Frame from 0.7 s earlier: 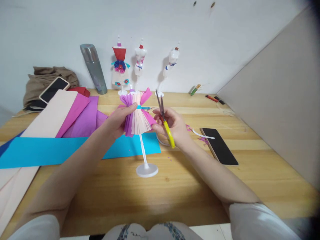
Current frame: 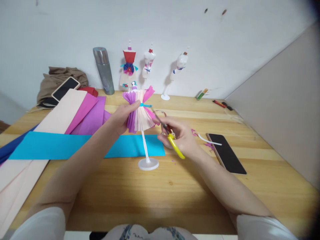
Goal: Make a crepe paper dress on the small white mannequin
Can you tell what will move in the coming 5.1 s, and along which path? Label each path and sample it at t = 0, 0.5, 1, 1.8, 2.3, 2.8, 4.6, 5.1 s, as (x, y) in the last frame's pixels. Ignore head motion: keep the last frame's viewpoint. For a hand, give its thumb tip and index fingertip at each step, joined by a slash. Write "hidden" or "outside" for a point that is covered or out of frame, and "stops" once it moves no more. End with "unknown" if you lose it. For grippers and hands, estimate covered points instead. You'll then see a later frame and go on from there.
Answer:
small white mannequin with pink and purple crepe paper dress: (141, 116) (140, 115) (141, 117) (137, 111) (130, 105) (131, 104) hidden hidden
scissors with red and yellow handles: (169, 134) (179, 135) (166, 138) (184, 154) (185, 143) (183, 142) (199, 117) (203, 113)
left hand: (139, 101)/(146, 103) (141, 101)/(144, 105) (147, 101)/(147, 113) (142, 97)/(145, 101) (137, 99)/(135, 92) (138, 104)/(135, 96) unknown
right hand: (156, 135)/(151, 123) (163, 142)/(159, 132) (152, 143)/(146, 128) (180, 178)/(154, 153) (176, 155)/(159, 139) (174, 154)/(158, 138) (193, 117)/(171, 109) (197, 113)/(181, 103)

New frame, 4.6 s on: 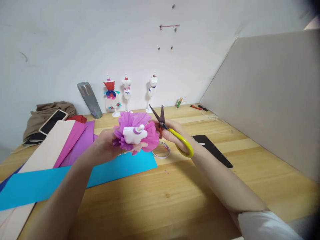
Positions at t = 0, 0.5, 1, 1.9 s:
scissors with red and yellow handles: (167, 129) (170, 124) (181, 128) (175, 136)
right hand: (160, 131)/(147, 125) (164, 126)/(153, 119) (159, 133)/(162, 113) (156, 134)/(155, 121)

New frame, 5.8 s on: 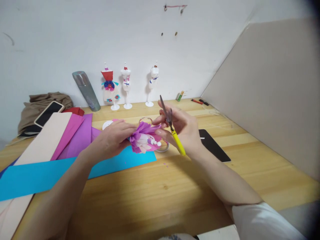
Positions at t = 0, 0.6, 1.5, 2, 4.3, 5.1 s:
small white mannequin with pink and purple crepe paper dress: (138, 137) (111, 115) (126, 121) (129, 125) (125, 134) (112, 117)
scissors with red and yellow handles: (173, 129) (164, 167) (143, 172) stops
left hand: (134, 136)/(140, 137) (109, 113)/(116, 107) (122, 122)/(133, 116) (126, 126)/(137, 122) unknown
right hand: (151, 129)/(153, 104) (153, 181)/(144, 170) (149, 141)/(148, 132) (151, 136)/(153, 143) (153, 144)/(146, 148) (145, 149)/(138, 151)

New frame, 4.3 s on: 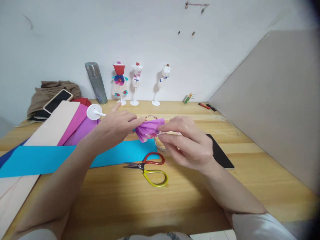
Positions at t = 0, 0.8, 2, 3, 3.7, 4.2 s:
small white mannequin with pink and purple crepe paper dress: (136, 126) (121, 109) (128, 112) (133, 111) stops
right hand: (163, 138)/(157, 141) (154, 143)/(147, 144) (129, 105)/(130, 99) (140, 104)/(138, 96) (139, 86)/(144, 88) (138, 84)/(141, 85)

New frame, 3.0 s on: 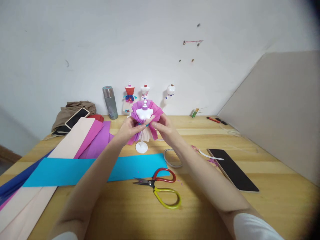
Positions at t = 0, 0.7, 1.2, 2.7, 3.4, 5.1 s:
small white mannequin with pink and purple crepe paper dress: (144, 127) (143, 127) (145, 127) (142, 126) (138, 127) (149, 134)
scissors with red and yellow handles: (155, 185) (155, 185) (155, 185) (155, 185) (157, 186) (181, 136)
left hand: (150, 126)/(147, 116) (150, 127)/(146, 116) (151, 129)/(148, 118) (147, 126)/(144, 119) (139, 120)/(139, 115) (152, 142)/(150, 133)
right hand: (151, 122)/(148, 114) (149, 106)/(154, 108) (149, 105)/(151, 106) (160, 158)/(158, 159) (167, 193)/(152, 184) (178, 147)/(167, 134)

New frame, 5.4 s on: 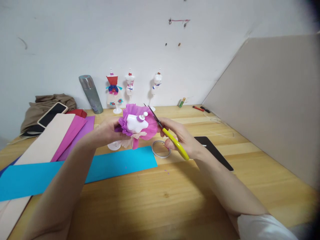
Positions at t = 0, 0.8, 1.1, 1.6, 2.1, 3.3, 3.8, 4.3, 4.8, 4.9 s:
small white mannequin with pink and purple crepe paper dress: (132, 129) (132, 129) (131, 129) (130, 129) (129, 130) (128, 132) (129, 132) (128, 134) (131, 137) (131, 138)
scissors with red and yellow handles: (164, 129) (163, 129) (163, 129) (164, 129) (164, 129) (174, 132) (174, 131) (172, 131) stops
left hand: (134, 138)/(134, 128) (134, 137)/(133, 128) (135, 137)/(133, 128) (134, 137)/(133, 127) (131, 138)/(131, 128) (131, 139)/(130, 129) (133, 140)/(132, 131) (129, 141)/(131, 131) (133, 145)/(135, 134) (133, 147)/(136, 135)
right hand: (159, 141)/(149, 124) (156, 137)/(150, 124) (157, 135)/(150, 125) (157, 136)/(153, 131) (157, 137)/(152, 129) (169, 140)/(157, 131) (170, 139)/(156, 133) (166, 138)/(157, 134) (166, 141)/(160, 138) (165, 139)/(159, 137)

